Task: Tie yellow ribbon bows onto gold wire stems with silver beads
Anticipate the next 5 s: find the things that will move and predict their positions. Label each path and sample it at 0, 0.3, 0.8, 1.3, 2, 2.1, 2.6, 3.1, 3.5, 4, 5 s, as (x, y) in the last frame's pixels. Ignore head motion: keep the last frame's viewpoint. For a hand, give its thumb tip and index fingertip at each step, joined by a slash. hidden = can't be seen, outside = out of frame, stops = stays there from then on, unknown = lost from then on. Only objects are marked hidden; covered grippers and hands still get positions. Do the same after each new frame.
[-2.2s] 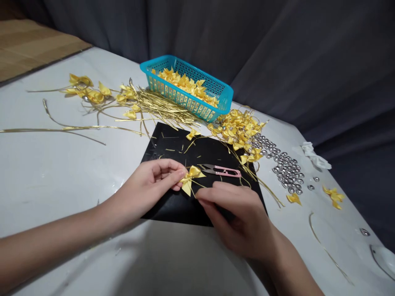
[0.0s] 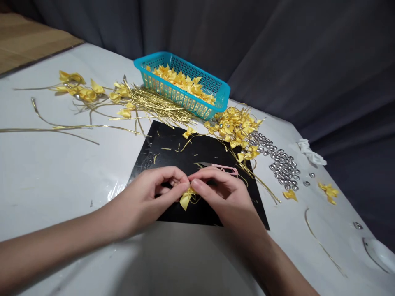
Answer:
yellow ribbon bow: (187, 197) (188, 199) (188, 197) (194, 192) (191, 182) (189, 178) (190, 177) (188, 172) (194, 178) (193, 176) (194, 203)
gold wire strand: (194, 200) (196, 202) (195, 199) (221, 188) (232, 187) (229, 191) (188, 178) (194, 171) (195, 171) (186, 184) (193, 191)
left hand: (193, 183)/(187, 193) (192, 185)/(187, 198) (192, 185)/(186, 197) (186, 188)/(183, 198) (188, 180)/(187, 184) (187, 176)/(186, 175) (190, 178)/(187, 178) (190, 173)/(188, 179) (193, 182)/(194, 187) (189, 175)/(189, 185) (194, 197)/(187, 211)
right hand: (192, 180)/(190, 180) (196, 179)/(194, 187) (197, 181)/(194, 189) (250, 164)/(248, 172) (366, 158)/(375, 162) (314, 162)/(323, 160) (197, 182)/(195, 179) (200, 182)/(196, 189) (193, 187)/(191, 194) (188, 189)/(185, 195) (198, 184)/(193, 187)

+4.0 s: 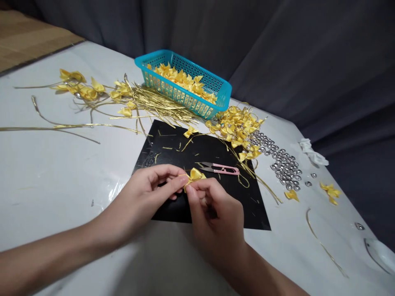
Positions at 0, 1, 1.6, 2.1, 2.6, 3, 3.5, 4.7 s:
yellow ribbon bow: (194, 176) (196, 203) (189, 173) (187, 176) (184, 178) (191, 210) (185, 184) (187, 182)
gold wire strand: (187, 184) (194, 191) (191, 175) (186, 184) (186, 191) (195, 193) (196, 183) (196, 178)
left hand: (191, 175)/(190, 185) (195, 197)/(188, 210) (190, 167)/(187, 177) (185, 169)/(183, 177) (187, 171)/(181, 180) (192, 201)/(185, 214) (193, 175)/(184, 182) (196, 178)/(185, 186)
right hand: (190, 189)/(186, 195) (200, 184)/(194, 187) (197, 193)/(188, 198) (195, 198)/(188, 209) (196, 193)/(189, 201) (202, 181)/(197, 188) (192, 201)/(183, 207) (190, 190)/(188, 193)

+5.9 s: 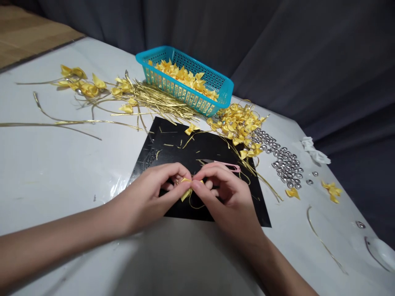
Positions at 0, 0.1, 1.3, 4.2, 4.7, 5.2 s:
yellow ribbon bow: (187, 191) (187, 190) (194, 189) (190, 193) (189, 197) (187, 202)
gold wire strand: (194, 205) (194, 205) (210, 184) (240, 178) (235, 185) (231, 184)
left hand: (193, 181)/(188, 190) (192, 181)/(189, 191) (189, 184)/(187, 195) (194, 187)/(191, 196) (185, 195)/(188, 200) (185, 197)/(189, 202)
right hand: (194, 180)/(195, 184) (194, 180)/(194, 183) (236, 168)/(229, 177) unknown

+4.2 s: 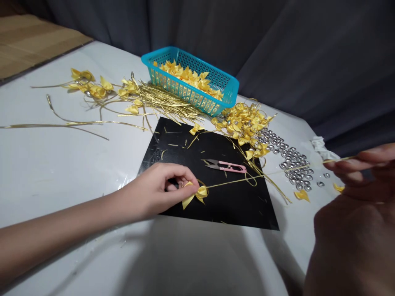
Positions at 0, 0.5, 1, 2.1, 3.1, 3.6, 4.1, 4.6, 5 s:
yellow ribbon bow: (196, 193) (194, 198) (192, 202) (195, 203) (192, 197) (194, 190) (196, 184) (195, 184) (194, 189)
gold wire strand: (247, 179) (241, 186) (238, 185) (224, 168) (206, 160) (207, 156) (205, 154) (202, 159) (203, 161)
pink thread snips: (226, 166) (226, 166) (226, 166) (226, 166) (226, 166) (231, 178) (248, 156) (219, 186) (211, 188)
left hand: (199, 187)/(196, 197) (190, 195)/(193, 201) (191, 197)/(195, 202) (203, 201)/(194, 210) (196, 200)/(204, 186) (193, 192)/(206, 177) (196, 184)/(203, 174) (195, 184)/(203, 168) (194, 187)/(203, 172)

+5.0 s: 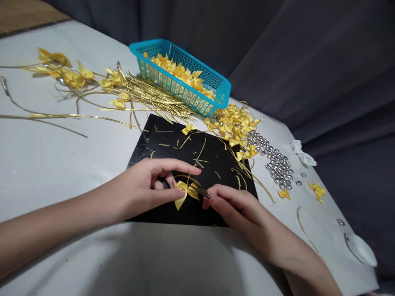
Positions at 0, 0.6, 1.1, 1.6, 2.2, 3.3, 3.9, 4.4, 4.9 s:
yellow ribbon bow: (186, 192) (187, 194) (187, 198) (186, 201) (181, 209) (181, 206) (182, 208) stops
pink thread snips: (205, 192) (206, 191) (204, 195) (203, 198) (202, 211) (202, 209) (198, 208) stops
left hand: (187, 191)/(196, 174) (187, 195)/(198, 175) (190, 198)/(196, 179) (189, 202)/(198, 181) (185, 217)/(201, 189) (185, 201)/(201, 181) (183, 204)/(201, 180) stops
right hand: (206, 195)/(208, 214) (209, 190)/(209, 212) (207, 194)/(206, 216) (204, 197)/(204, 218) (204, 218)/(208, 228) (204, 216)/(207, 225) (202, 211)/(205, 227) (208, 197)/(213, 228) (207, 198)/(215, 228)

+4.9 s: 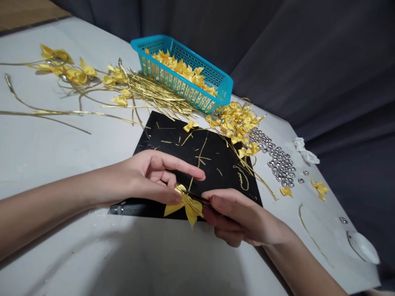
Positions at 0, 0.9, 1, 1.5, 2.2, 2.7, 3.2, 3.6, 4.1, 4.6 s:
yellow ribbon bow: (185, 204) (184, 205) (183, 205) (184, 206) (183, 207) (184, 207) (183, 209) (182, 209) (184, 200) (186, 188)
gold wire strand: (199, 163) (199, 164) (195, 163) (194, 163) (194, 163) (195, 163) (194, 164) (194, 164) (191, 174) (188, 170)
pink thread snips: (201, 200) (200, 202) (201, 202) (199, 202) (199, 203) (200, 203) (199, 206) (199, 206) (215, 172) (209, 179)
left hand: (187, 200)/(204, 175) (187, 201)/(205, 178) (187, 201)/(205, 177) (186, 202)/(205, 178) (185, 204)/(206, 180) (186, 204)/(204, 181) (186, 206)/(205, 182) (185, 206)/(205, 183) (187, 197)/(202, 167) (188, 185)/(197, 162)
right hand: (209, 192)/(217, 222) (209, 196)/(225, 218) (207, 196)/(224, 219) (207, 196)/(220, 221) (206, 196)/(221, 219) (206, 198)/(222, 219) (205, 200)/(218, 222) (205, 203)/(218, 225) (211, 180)/(221, 186) (207, 181)/(220, 198)

